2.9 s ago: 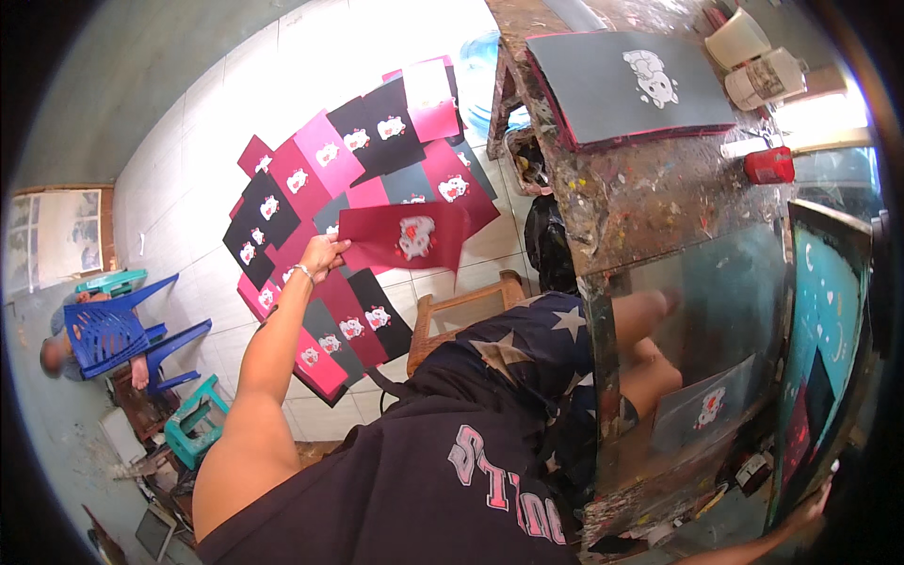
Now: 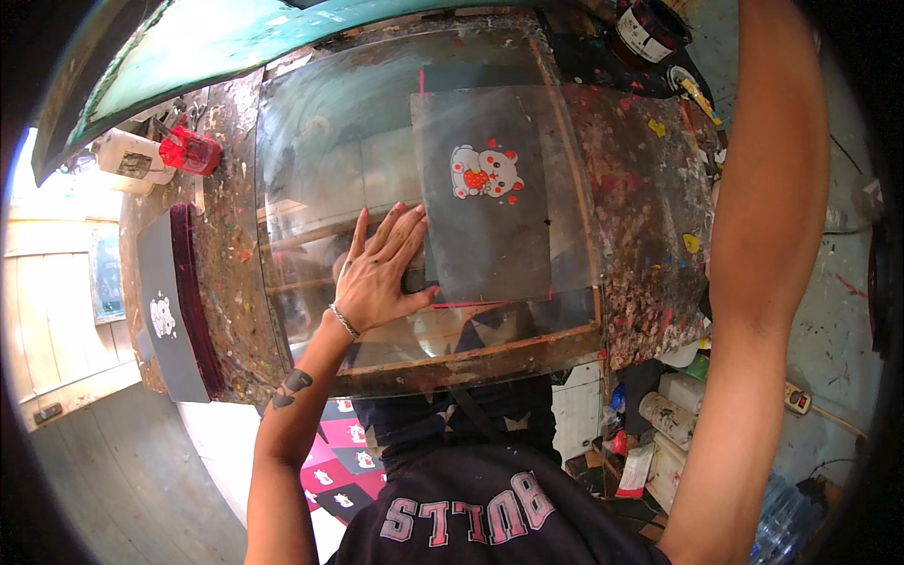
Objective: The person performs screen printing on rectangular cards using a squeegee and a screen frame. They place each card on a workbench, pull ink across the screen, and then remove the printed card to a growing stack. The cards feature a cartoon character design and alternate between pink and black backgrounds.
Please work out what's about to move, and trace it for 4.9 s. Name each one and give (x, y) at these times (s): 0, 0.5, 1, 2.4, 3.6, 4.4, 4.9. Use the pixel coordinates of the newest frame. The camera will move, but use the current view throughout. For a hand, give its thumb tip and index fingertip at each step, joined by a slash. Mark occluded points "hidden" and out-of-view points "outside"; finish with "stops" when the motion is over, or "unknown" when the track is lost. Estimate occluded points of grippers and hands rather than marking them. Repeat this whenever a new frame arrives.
wooden screen printing frame: hidden hidden (299, 12) (400, 159) (401, 166) (338, 26) outside
wooden-handled squeegee: hidden hidden hidden (510, 207) (475, 128) outside hidden
clear plastic alignment sheet with red print: (497, 191) (497, 191) (540, 149) (502, 182) stops
gray-black cartoon card: (486, 184) (486, 182) (479, 183) (479, 183) (479, 183) (479, 183) (377, 324)
left hand: (433, 290)/(422, 216) (441, 301)/(422, 216) (586, 237)/(573, 192) (415, 300)/(400, 284) (413, 309)/(396, 288) (476, 285)/(468, 237) (316, 412)/(315, 412)

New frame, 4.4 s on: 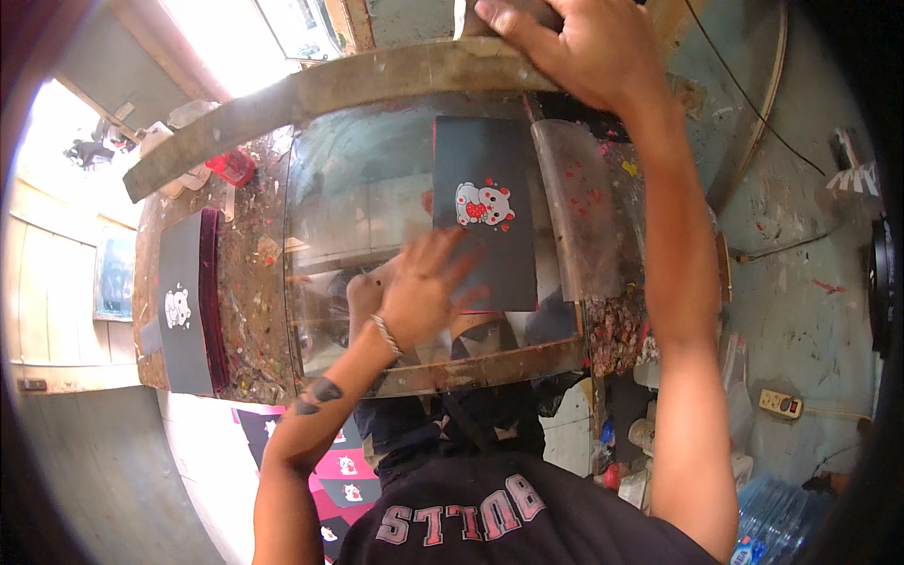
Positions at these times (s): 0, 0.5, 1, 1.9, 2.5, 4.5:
wooden screen printing frame: (403, 78) (461, 54) (436, 21) (451, 8) (354, 70) hidden
wooden-handled squeegee: (501, 17) outside hidden hidden outside hidden
gray-black cartoon card: (484, 209) (379, 338) (347, 453) (333, 428) stops
left hand: (475, 293)/(469, 252) (316, 416)/(314, 419) (325, 493)/(326, 487) (372, 432)/(381, 431) (374, 315)/(369, 290) (440, 310)/(433, 243)
right hand: (489, 13)/(546, 23) outside outside outside outside unknown

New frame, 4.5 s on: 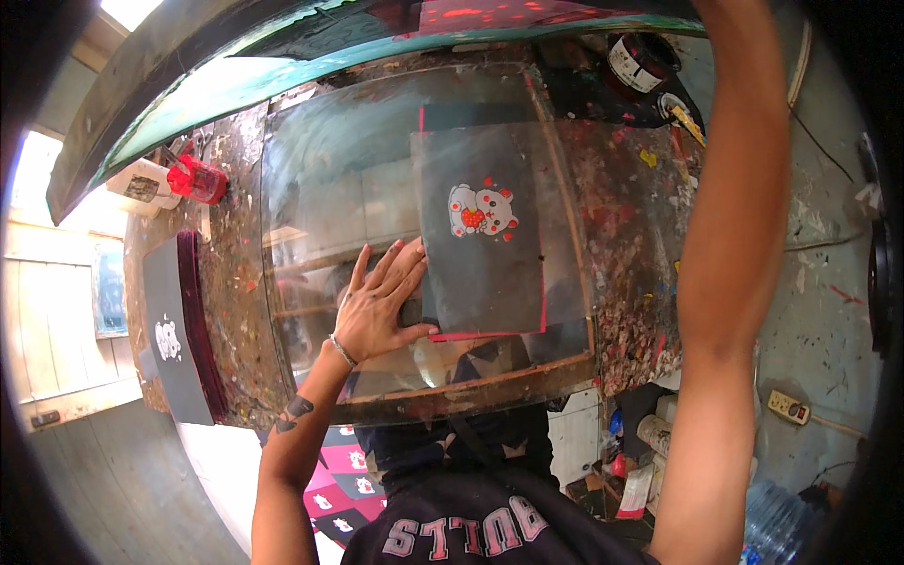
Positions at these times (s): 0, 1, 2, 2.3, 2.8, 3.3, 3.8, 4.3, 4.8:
wooden screen printing frame: hidden (319, 47) (304, 54) (301, 54) (400, 200) (394, 201) (394, 196) (393, 196) (295, 90)
wooden-handled squeegee: hidden hidden outside (491, 63) (500, 273) (498, 253) (465, 149) (497, 256) hidden
clear plastic alignment sheet with red print: (494, 226) (494, 226) (513, 200) (614, 187) (558, 185) stops
gray-black cartoon card: (482, 215) (470, 215) (470, 215) (470, 215) (470, 215) (470, 215) (470, 215) (470, 215) (447, 252)
left hand: (433, 331)/(420, 257) (476, 269)/(432, 231) (531, 246)/(484, 214) (582, 196)/(553, 178) (416, 329)/(391, 310) (416, 334)/(398, 313) (417, 334)/(397, 316) (396, 313)/(358, 274) (417, 372)/(405, 332)

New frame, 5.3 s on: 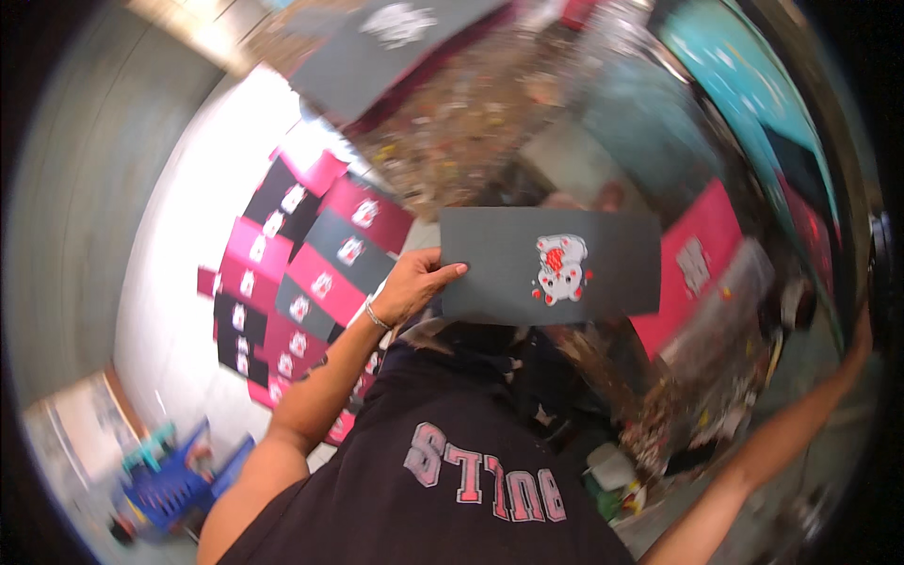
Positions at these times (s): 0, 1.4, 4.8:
wooden screen printing frame: (770, 127) (768, 146) (801, 182)
gray-black cartoon card: (554, 267) (337, 254) hidden
left hand: (452, 264)/(452, 272) (365, 293)/(362, 294) (754, 307)/(772, 237)
right hand: (858, 257)/(858, 239) (858, 290)/(852, 259) (849, 227)/(842, 257)

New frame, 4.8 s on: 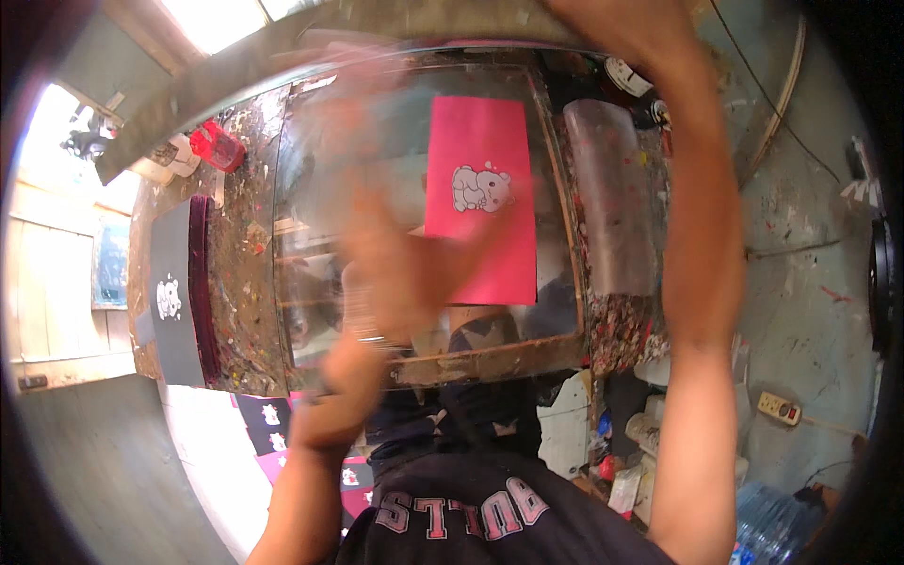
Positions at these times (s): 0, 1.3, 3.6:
wooden screen printing frame: (395, 28) (429, 168) outside
bright pink cartoon card: (482, 195) (482, 195) (343, 425)
left hand: (522, 190)/(440, 114) (424, 300)/(406, 276) (318, 467)/(320, 461)
right hand: outside (540, 168)/(519, 150) outside

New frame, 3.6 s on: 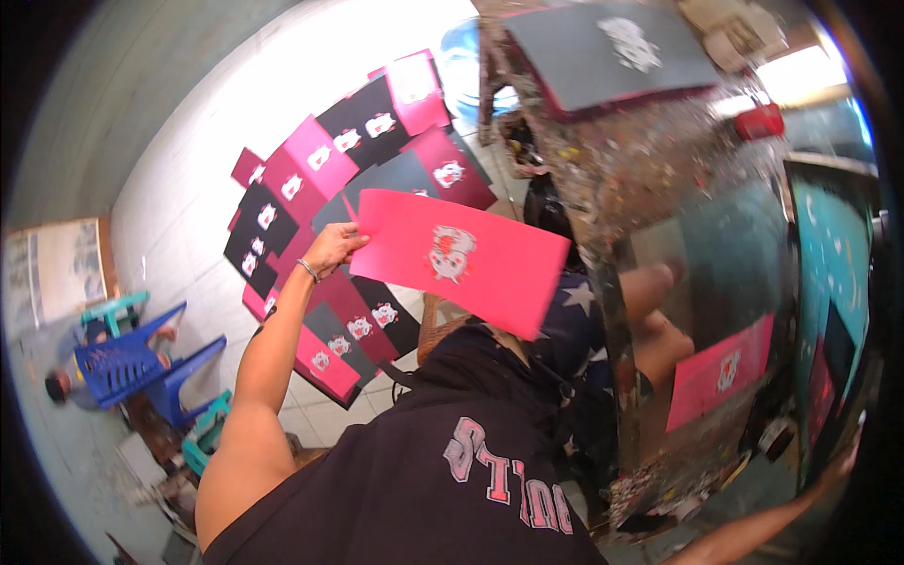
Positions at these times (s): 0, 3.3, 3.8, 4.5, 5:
wooden screen printing frame: (831, 318) hidden hidden (846, 351) (833, 369)
bright pink cartoon card: (723, 371) hidden (720, 363) (740, 387) (740, 387)

